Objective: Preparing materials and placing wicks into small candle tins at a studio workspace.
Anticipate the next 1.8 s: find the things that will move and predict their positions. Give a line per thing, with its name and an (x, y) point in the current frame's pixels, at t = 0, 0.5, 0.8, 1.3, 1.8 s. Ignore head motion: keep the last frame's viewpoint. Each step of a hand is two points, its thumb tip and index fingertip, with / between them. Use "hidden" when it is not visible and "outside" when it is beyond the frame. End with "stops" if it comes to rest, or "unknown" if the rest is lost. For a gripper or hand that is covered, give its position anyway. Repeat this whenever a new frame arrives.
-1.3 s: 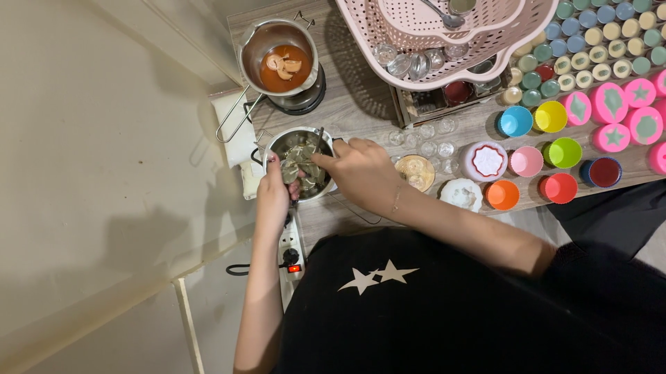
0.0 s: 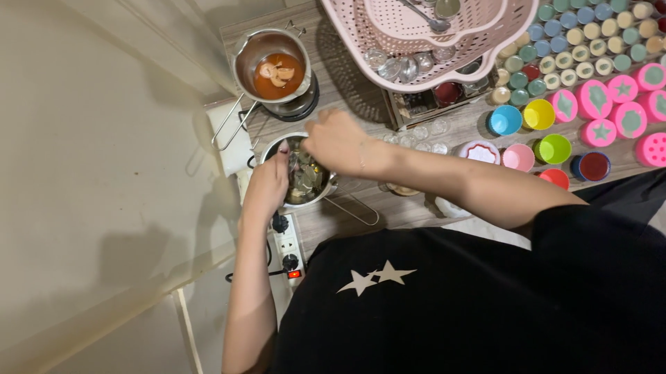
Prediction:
small silver candle tin: hidden (270, 171) (279, 177) (290, 173) (297, 174)
slim gold spoon: hidden (331, 143) (333, 164) (337, 162) (333, 165)
left hand: (282, 151)/(289, 165) (254, 164)/(278, 162) (262, 170)/(288, 167) (291, 177)/(282, 159) (307, 178)/(288, 156)
right hand: (325, 155)/(324, 149) (352, 148)/(337, 141) (349, 173)/(339, 167) (357, 173)/(347, 165) (352, 175)/(340, 163)

